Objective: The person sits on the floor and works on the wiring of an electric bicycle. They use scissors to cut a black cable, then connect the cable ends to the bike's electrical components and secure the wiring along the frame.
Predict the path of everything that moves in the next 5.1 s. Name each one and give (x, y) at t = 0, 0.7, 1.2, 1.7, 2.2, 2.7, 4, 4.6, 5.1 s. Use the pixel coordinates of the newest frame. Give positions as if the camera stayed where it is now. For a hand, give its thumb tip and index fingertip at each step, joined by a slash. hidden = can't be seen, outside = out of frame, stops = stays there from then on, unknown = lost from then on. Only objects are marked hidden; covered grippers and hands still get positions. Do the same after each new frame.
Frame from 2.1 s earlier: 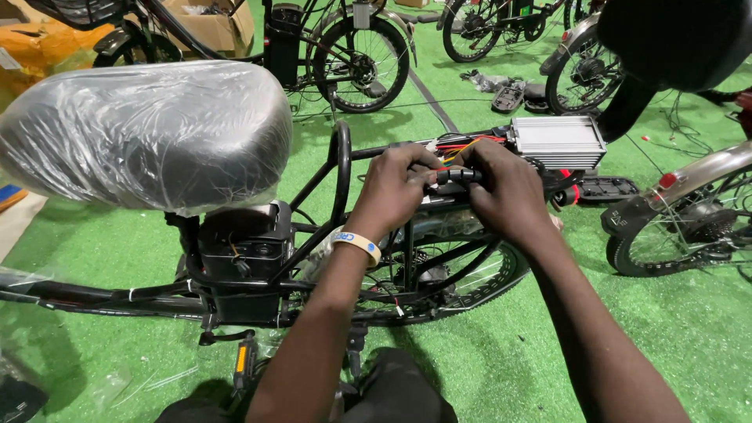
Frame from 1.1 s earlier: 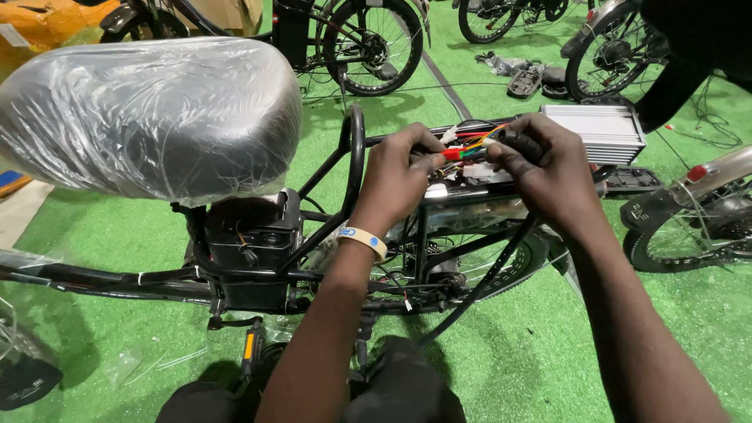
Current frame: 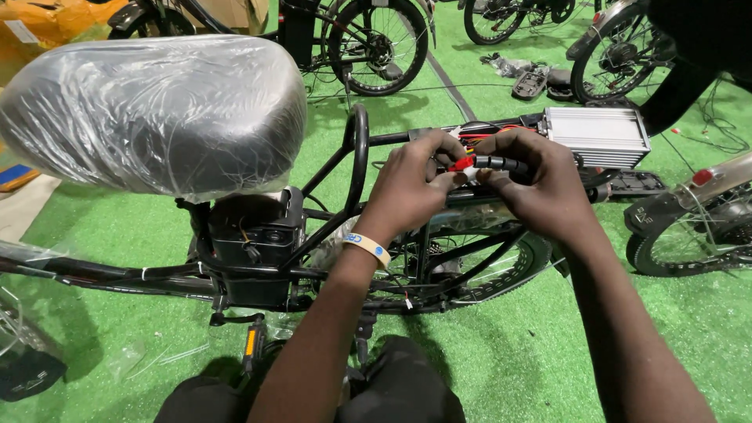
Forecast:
black spiral cable wrap: (499, 253) (493, 248) (494, 244) (493, 245) (441, 344) (424, 350) (496, 286) (494, 294) (527, 287)
thin black cables with red and white connectors: (447, 169) (448, 161) (430, 154) (404, 220) (398, 263) (377, 253) (423, 186) (408, 176) (431, 179)
left hand: (452, 181)/(461, 158) (465, 173)/(464, 160) (450, 161)/(454, 159) (392, 223)/(398, 217) (399, 253)/(402, 243) (378, 229)/(388, 225) (410, 208)/(422, 195) (398, 185)/(403, 185) (427, 187)/(422, 179)
right hand: (485, 182)/(478, 151) (501, 183)/(488, 157) (500, 163)/(493, 142) (494, 176)/(493, 156) (425, 260)/(425, 250) (392, 252)/(401, 215) (491, 183)/(473, 158) (486, 190)/(460, 161) (493, 200)/(452, 175)

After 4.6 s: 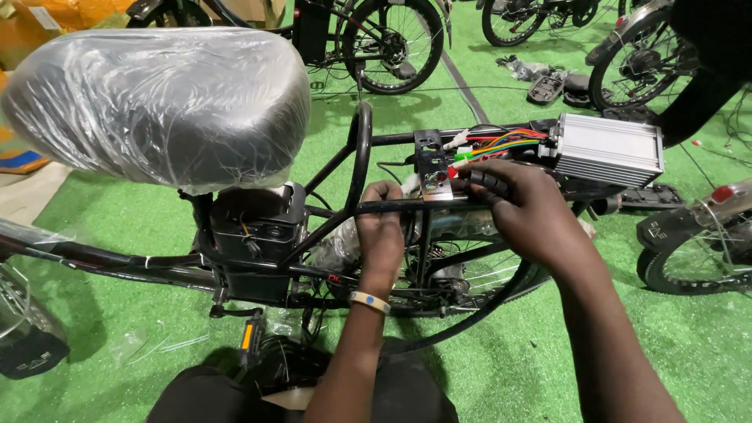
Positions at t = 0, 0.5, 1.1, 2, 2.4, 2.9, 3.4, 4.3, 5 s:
black spiral cable wrap: (488, 308) (521, 303) (488, 285) (403, 306) (403, 352) (472, 286) (520, 240) (536, 290) (546, 283)
thin black cables with red and white connectors: (394, 186) (417, 193) (362, 320) (338, 317) (332, 324) (401, 306) stops
multicoloured controller wires: (499, 145) (499, 145) (499, 145) (499, 145) (499, 145) (499, 145) (499, 145) (491, 132) (499, 136)
left hand: (399, 189)/(404, 190) (428, 193)/(423, 185) (350, 310)/(355, 306) (341, 310)/(350, 308) (328, 325)/(333, 321) (379, 228)/(393, 208) (440, 183)/(450, 171) (450, 165)/(450, 160) (448, 170)/(447, 162)
right hand: (487, 201)/(463, 169) (493, 211)/(453, 183) (482, 237)/(480, 232) (400, 279)/(385, 258) (386, 280)/(402, 249) (485, 171)/(491, 160) (488, 182)/(485, 169) (488, 173)/(490, 140) (506, 171)/(491, 147)

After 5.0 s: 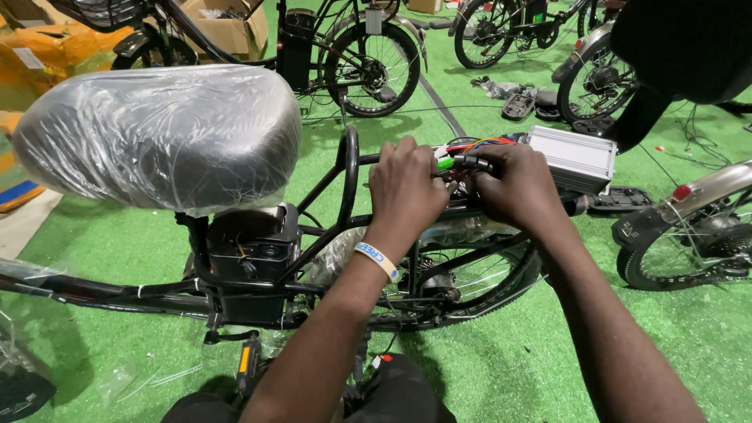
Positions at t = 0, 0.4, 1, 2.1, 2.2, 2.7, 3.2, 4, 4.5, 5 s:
black spiral cable wrap: (526, 282) (523, 283) (523, 282) (512, 278) (507, 273) (509, 276) (502, 274) (492, 267) (453, 377) (439, 407)
thin black cables with red and white connectors: (394, 311) (394, 311) (394, 311) (394, 311) (394, 311) (394, 311) (394, 311) (394, 311) (382, 268) (305, 339)
multicoloured controller wires: (472, 148) (473, 149) (475, 151) (477, 151) (476, 150) (476, 153) (473, 153) (486, 160) stops
left hand: (428, 182)/(427, 175) (436, 190)/(440, 181) (441, 194)/(443, 185) (435, 187)/(433, 169) (431, 186)/(433, 167) (437, 188)/(446, 178) (445, 196)/(446, 184) (410, 233)/(420, 223) (376, 272)/(378, 269) (307, 339)/(289, 329)
right hand: (481, 180)/(465, 159) (477, 190)/(463, 165) (473, 196)/(464, 164) (468, 192)/(461, 174) (471, 193)/(466, 172) (479, 198)/(465, 170) (467, 194)/(460, 166) (518, 155)/(497, 135) (425, 261)/(426, 248) (378, 319)/(365, 294)

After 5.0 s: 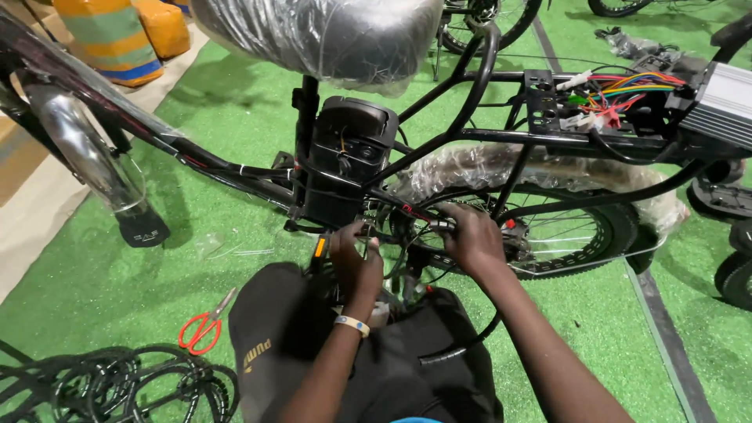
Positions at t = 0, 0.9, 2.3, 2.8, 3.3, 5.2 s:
black spiral cable wrap: (488, 329) (422, 297) (444, 347) (379, 380) (371, 401) (425, 363)
black wire basket with plastic bag and parts: (370, 300) (370, 300) (370, 300) (307, 343) (242, 324) (271, 303)
thin black cables with red and white connectors: (374, 241) (380, 281) (419, 325) (363, 351) (363, 372) (418, 362)
left hand: (376, 240)/(364, 226) (376, 299)/(374, 296) (368, 278)/(366, 279) (296, 273)/(298, 267) (287, 285)/(282, 282) outside
right hand: (447, 239)/(440, 214) (392, 271)/(400, 279) (427, 274)/(428, 289) (352, 309)/(357, 298) (366, 307)/(366, 317) (392, 299)/(402, 304)

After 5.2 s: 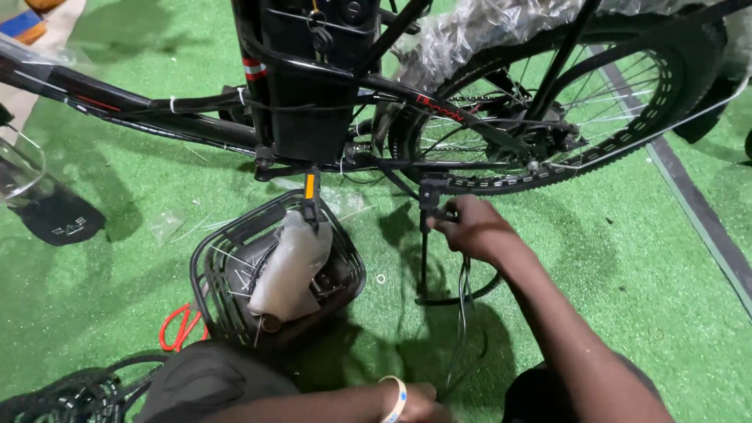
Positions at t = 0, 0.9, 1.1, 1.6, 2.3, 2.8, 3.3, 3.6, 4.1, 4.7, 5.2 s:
black spiral cable wrap: (484, 290) (464, 306) (460, 299) (426, 296) (422, 297) (435, 293) (441, 296) (437, 296) (447, 175) (492, 160) (394, 245)
thin black cables with red and white connectors: (464, 294) (376, 304) (375, 285) (375, 278) (374, 278) (375, 275) (377, 277) (372, 278) stops
left hand: outside/(422, 417) (363, 207)/(377, 205) (362, 210)/(372, 203) (378, 206)/(382, 205) (389, 207)/(386, 211) (384, 213)/(388, 195) (389, 217)/(390, 208) (389, 221)/(386, 217) (353, 202)/(348, 205) (351, 219)/(354, 222) (385, 201)/(384, 204)
right hand: (428, 227)/(439, 231) (398, 253)/(415, 249) (418, 193)/(413, 204) (393, 199)/(393, 207) (394, 217)/(384, 195) (392, 218)/(389, 197) (402, 223)/(400, 207) (400, 226)/(396, 212) (458, 189)/(468, 180) (627, 122)/(623, 123) (399, 189)/(396, 186)

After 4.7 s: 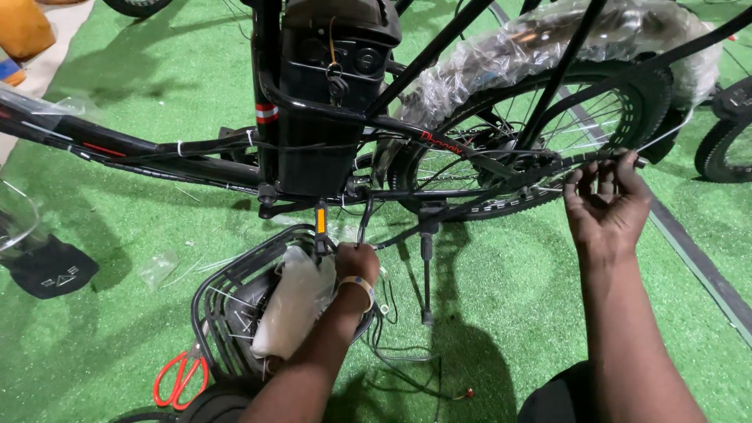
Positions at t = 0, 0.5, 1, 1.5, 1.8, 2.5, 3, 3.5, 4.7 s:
black spiral cable wrap: (499, 190) (409, 276) (472, 337) (468, 318) (470, 321) (435, 336) (390, 334) (434, 341) (434, 345)
left hand: (360, 250)/(362, 253) (398, 233)/(396, 236) (403, 235)/(404, 232) (393, 236)/(396, 233) (392, 232)/(397, 231) (407, 237)/(403, 239) (395, 237)/(396, 241) (393, 242)/(395, 239) (395, 239)/(396, 234)
right hand: (627, 155)/(622, 156) (414, 221)/(410, 218) (404, 242)/(406, 233) (410, 237)/(399, 220) (412, 249)/(407, 229) (409, 255)/(407, 232) (405, 261)/(409, 239) (402, 259)/(411, 246) (404, 251)/(408, 249)

